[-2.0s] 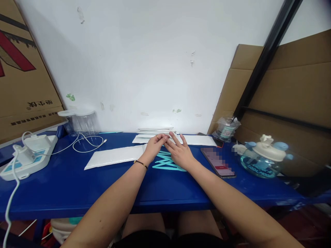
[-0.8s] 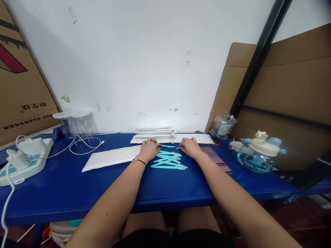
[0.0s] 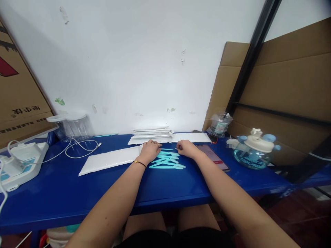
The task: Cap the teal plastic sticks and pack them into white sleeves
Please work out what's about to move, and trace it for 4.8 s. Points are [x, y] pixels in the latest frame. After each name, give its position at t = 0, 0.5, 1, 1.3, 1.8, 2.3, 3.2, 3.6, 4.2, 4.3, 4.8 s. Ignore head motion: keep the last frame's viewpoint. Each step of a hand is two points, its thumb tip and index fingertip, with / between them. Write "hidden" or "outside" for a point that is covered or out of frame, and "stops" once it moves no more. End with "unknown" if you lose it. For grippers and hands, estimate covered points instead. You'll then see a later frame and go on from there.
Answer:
white padded sleeve: [110, 160] [110, 160] [110, 160] [110, 160] [110, 160] [110, 160] [110, 160] [110, 160] [110, 160] [110, 160] [117, 160]
bunch of teal plastic sticks: [167, 161] [167, 161] [167, 161] [167, 161] [167, 161] [167, 161] [172, 162] [177, 151] [193, 201] [204, 190] [211, 164]
teal plastic stick: [167, 149] [165, 150] [167, 142] [167, 143] [169, 144] [170, 146] hidden hidden hidden hidden hidden
left hand: [161, 148]/[162, 147] [159, 150]/[159, 151] [162, 143]/[163, 144] [162, 144]/[163, 145] [162, 144]/[163, 146] [164, 147]/[165, 148] [169, 167]/[169, 163] [182, 152]/[178, 155] unknown
right hand: [179, 150]/[178, 150] [181, 148]/[179, 146] [182, 137]/[182, 136] [181, 139]/[180, 138] [178, 142]/[177, 140] [176, 146]/[174, 144] [176, 168]/[173, 162] [170, 147]/[166, 136] [184, 185]/[176, 179] [192, 174]/[192, 180] [197, 152]/[199, 154]

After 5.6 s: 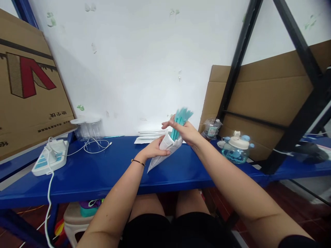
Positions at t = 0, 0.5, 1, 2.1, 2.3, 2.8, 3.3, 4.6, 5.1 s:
white padded sleeve: [163, 151] [160, 148] [158, 150] [183, 133] [182, 135] [188, 135] stops
white padded sleeve: [153, 132] [153, 132] [153, 132] [153, 132] [153, 132] [152, 126] [163, 134] [166, 123] [138, 135]
left hand: [171, 153]/[172, 138] [166, 150]/[166, 137] [162, 143]/[157, 135] [160, 143]/[162, 146] [161, 144]/[163, 146] [157, 140]/[156, 138] [161, 145]/[159, 128] [166, 122]/[169, 122] [135, 139]/[142, 131]
right hand: [171, 121]/[169, 125] [165, 119]/[163, 121] [168, 131]/[167, 125] [195, 130]/[194, 132] [192, 134]/[194, 135] [164, 124]/[163, 125] [174, 127]/[173, 128] [176, 138]/[177, 142] [178, 140]/[179, 145]

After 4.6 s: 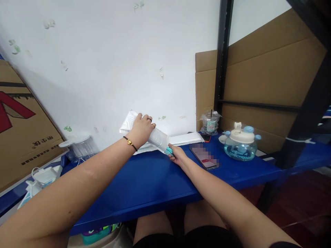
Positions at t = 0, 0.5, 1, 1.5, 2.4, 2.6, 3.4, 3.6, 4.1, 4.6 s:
white padded sleeve: [147, 132] [124, 149] [117, 168] [110, 171] stops
bunch of teal plastic sticks: [170, 152] [166, 155] [164, 162] stops
left hand: [150, 130]/[154, 129] [121, 155]/[130, 143] [123, 173]/[129, 150] [158, 153]/[158, 154] [159, 156]/[158, 158] [153, 154]/[153, 155] [153, 154]/[153, 152] [158, 157]/[157, 155] [153, 154]/[153, 154] [158, 160]/[157, 160]
right hand: [169, 144]/[170, 147] [173, 145]/[174, 150] [168, 152]/[171, 156] [169, 152]/[168, 152] [173, 153]/[175, 153] [175, 150]/[177, 150] [174, 152]/[177, 151] [174, 159]/[176, 158] [175, 149]/[176, 149] [177, 161]/[179, 161]

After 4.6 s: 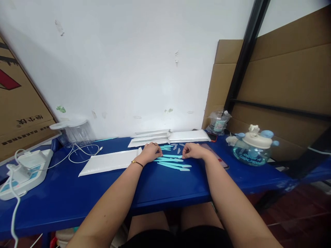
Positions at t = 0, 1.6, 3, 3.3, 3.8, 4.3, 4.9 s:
teal plastic stick: hidden [174, 167] [174, 167] [176, 165] [161, 142] [161, 140] [165, 143]
left hand: [162, 155]/[161, 155] [162, 152]/[159, 152] [159, 151]/[157, 149] [171, 166]/[168, 164] [155, 146]/[155, 146] [157, 143]/[158, 147] [159, 146]/[159, 148]

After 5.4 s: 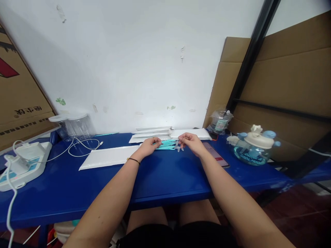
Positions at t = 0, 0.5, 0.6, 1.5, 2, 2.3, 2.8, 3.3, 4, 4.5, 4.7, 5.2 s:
teal plastic stick: [169, 142] [169, 144] [170, 150] [167, 162] stops
teal plastic stick: hidden hidden hidden hidden hidden [166, 142] [167, 141] [166, 141] [167, 141] [167, 158] stops
left hand: [162, 142]/[161, 145] [164, 146]/[164, 149] [166, 152]/[165, 154] [158, 142]/[158, 144] [159, 141]/[159, 143] [158, 141]/[158, 144] [159, 141]/[159, 144] [158, 141]/[159, 143] [160, 142]/[160, 144] [161, 150]/[161, 147] [160, 149]/[160, 147] [158, 142]/[158, 145]
right hand: [180, 138]/[180, 139] [177, 143]/[177, 144] [177, 149]/[177, 150] [184, 151]/[185, 151] [186, 150]/[185, 149] [185, 144]/[184, 144] [181, 143]/[180, 143] [182, 142]/[182, 142] [180, 144]/[179, 143] [180, 147]/[178, 147] [177, 150]/[172, 149] [179, 145]/[178, 145]

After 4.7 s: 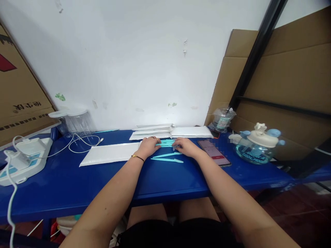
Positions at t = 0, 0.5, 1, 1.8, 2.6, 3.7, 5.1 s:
teal plastic stick: hidden [165, 139] [165, 138] [166, 137] [169, 155] stops
left hand: [160, 146]/[160, 144] [158, 139]/[158, 142] [158, 139]/[158, 142] [158, 139]/[158, 142] [161, 148]/[161, 147] [161, 149]/[161, 148] [159, 144]/[160, 141]
right hand: [178, 147]/[172, 147] [179, 142]/[179, 143] [182, 137]/[183, 136] [183, 137]/[183, 136] [181, 151]/[182, 150] [182, 149]/[180, 149] [182, 143]/[178, 141]

